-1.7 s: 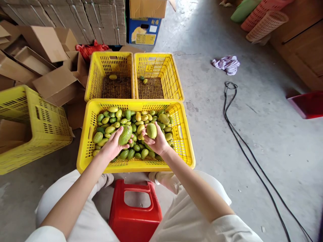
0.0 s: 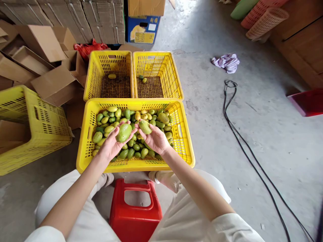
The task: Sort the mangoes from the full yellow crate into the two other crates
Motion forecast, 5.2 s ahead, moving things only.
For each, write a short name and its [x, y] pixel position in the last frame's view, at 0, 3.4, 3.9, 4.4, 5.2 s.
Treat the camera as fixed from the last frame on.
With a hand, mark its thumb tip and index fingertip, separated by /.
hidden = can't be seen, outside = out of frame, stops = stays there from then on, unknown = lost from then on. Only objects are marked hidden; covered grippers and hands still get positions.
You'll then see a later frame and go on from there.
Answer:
small yellow-green mango: [145, 127] [155, 83] stops
large dark green mango: [127, 114] hidden [113, 118] [105, 130] [117, 123]
left hand: [121, 124]/[122, 121] [134, 116]/[132, 112] [117, 123]/[115, 117] [111, 116]/[111, 120] [114, 113]/[115, 117]

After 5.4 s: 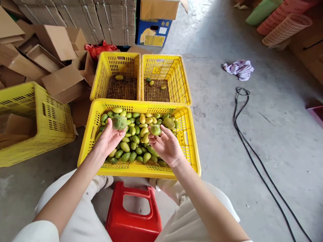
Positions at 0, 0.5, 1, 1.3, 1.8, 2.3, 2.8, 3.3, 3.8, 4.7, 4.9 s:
large dark green mango: [119, 122] [119, 128] [117, 131] [121, 133] [125, 137] [122, 130] [117, 129] [134, 134] [134, 139] [122, 132] [121, 132]
small pale yellow-green mango: [155, 130] [157, 135] [161, 136] [158, 137] [155, 135] [156, 135] [162, 133] [155, 133] [158, 133] stops
left hand: [114, 110]/[118, 117] [115, 120]/[123, 122] [116, 121]/[122, 121] [121, 123]/[127, 124] [128, 124]/[130, 130] [121, 121]/[121, 123] [114, 118]/[121, 116] [133, 133]/[135, 127] [135, 138]/[132, 131] [121, 117]/[127, 125] [120, 119]/[127, 125]
right hand: [157, 126]/[156, 126] [161, 130]/[154, 124] [160, 128]/[158, 127] [157, 127]/[155, 131] [156, 131]/[156, 128] [161, 133]/[154, 125] [166, 131]/[162, 126] [158, 128]/[156, 129] [160, 126]/[158, 128] [158, 125]/[154, 125] [158, 122]/[156, 129]

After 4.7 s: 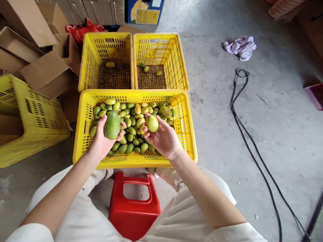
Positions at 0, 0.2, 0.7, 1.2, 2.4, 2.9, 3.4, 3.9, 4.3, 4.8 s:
large dark green mango: [112, 125] [111, 125] [117, 127] [114, 127] [118, 128] [117, 126] [120, 126] [117, 123] [116, 125] [112, 122]
small pale yellow-green mango: [152, 123] [153, 123] [155, 129] [155, 121] [153, 126] [153, 126] [152, 121] [156, 120] [155, 121] [155, 125]
left hand: [109, 109]/[117, 118] [109, 111]/[117, 118] [114, 112]/[121, 119] [110, 110]/[120, 120] [115, 113]/[122, 122] [125, 121]/[123, 121] [120, 116]/[124, 120] [114, 114]/[121, 112] [110, 110]/[120, 114] [119, 119]/[118, 119]
right hand: [151, 114]/[148, 116] [152, 111]/[150, 119] [151, 113]/[147, 123] [150, 114]/[148, 121] [153, 118]/[150, 120] [151, 111]/[149, 118] [154, 110]/[150, 119] [157, 108]/[148, 121] [155, 111]/[145, 113] [151, 115]/[145, 115]

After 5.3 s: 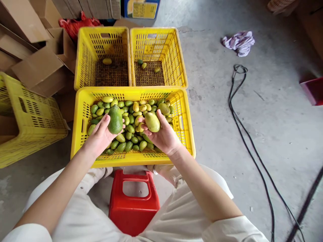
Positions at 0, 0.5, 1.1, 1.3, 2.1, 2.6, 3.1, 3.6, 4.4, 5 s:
large dark green mango: [115, 120] [117, 120] [114, 118] [112, 122] [109, 125] [110, 125] [113, 124] [113, 122] [111, 118] [108, 121]
left hand: [110, 112]/[116, 112] [113, 114]/[122, 116] [108, 110]/[114, 110] [105, 107]/[109, 113] [106, 112]/[116, 114] [107, 109]/[115, 117] [114, 113]/[115, 116] [110, 111]/[112, 113] [104, 113]/[110, 110] [102, 108]/[104, 109]
right hand: [151, 106]/[146, 117] [152, 111]/[148, 114] [149, 109]/[148, 112] [150, 107]/[150, 116] [150, 112]/[146, 110] [150, 114]/[145, 110] [156, 106]/[153, 117] [152, 113]/[147, 108] [149, 114]/[148, 111] [157, 116]/[147, 104]

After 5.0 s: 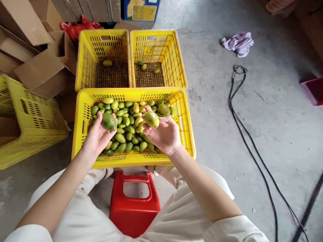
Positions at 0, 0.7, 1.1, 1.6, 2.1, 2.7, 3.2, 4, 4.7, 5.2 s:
large dark green mango: [108, 122] [111, 126] [108, 126] [109, 127] [108, 123] [119, 122] [121, 127] [121, 124] [115, 119] [114, 119]
small pale yellow-green mango: [151, 120] [154, 119] [154, 120] [155, 119] [156, 120] [155, 119] [155, 121] [146, 120] [144, 119] [143, 117]
left hand: [103, 109]/[105, 110] [112, 113]/[115, 119] [106, 112]/[116, 116] [103, 115]/[117, 116] [112, 115]/[112, 117] [118, 119]/[119, 115] [119, 120]/[126, 114] [119, 120]/[117, 120] [111, 112]/[118, 109] [106, 108]/[112, 109]
right hand: [157, 117]/[148, 105] [154, 108]/[148, 111] [154, 107]/[149, 113] [157, 102]/[148, 116] [156, 101]/[150, 117] [157, 103]/[148, 117] [156, 104]/[145, 118] [147, 114]/[147, 112] [144, 116]/[144, 115] [142, 118]/[143, 114]

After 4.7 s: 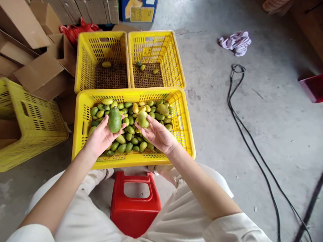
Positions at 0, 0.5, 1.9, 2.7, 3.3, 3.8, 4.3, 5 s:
large dark green mango: [115, 120] [113, 120] [95, 118] [102, 116] [110, 119] [108, 121] [104, 122] [108, 120]
small pale yellow-green mango: [143, 119] [141, 117] [150, 117] [145, 115] [146, 121] stops
left hand: [110, 113]/[117, 110] [105, 110]/[111, 110] [85, 109]/[95, 108] [94, 108]/[103, 108] [106, 110]/[104, 111] [98, 108]/[102, 106] [97, 111]/[105, 109] [105, 111]/[105, 112]
right hand: [142, 117]/[143, 115] [141, 119]/[142, 115] [150, 108]/[147, 111] [147, 112]/[144, 111] [148, 111]/[147, 116] [146, 116]/[144, 111] stops

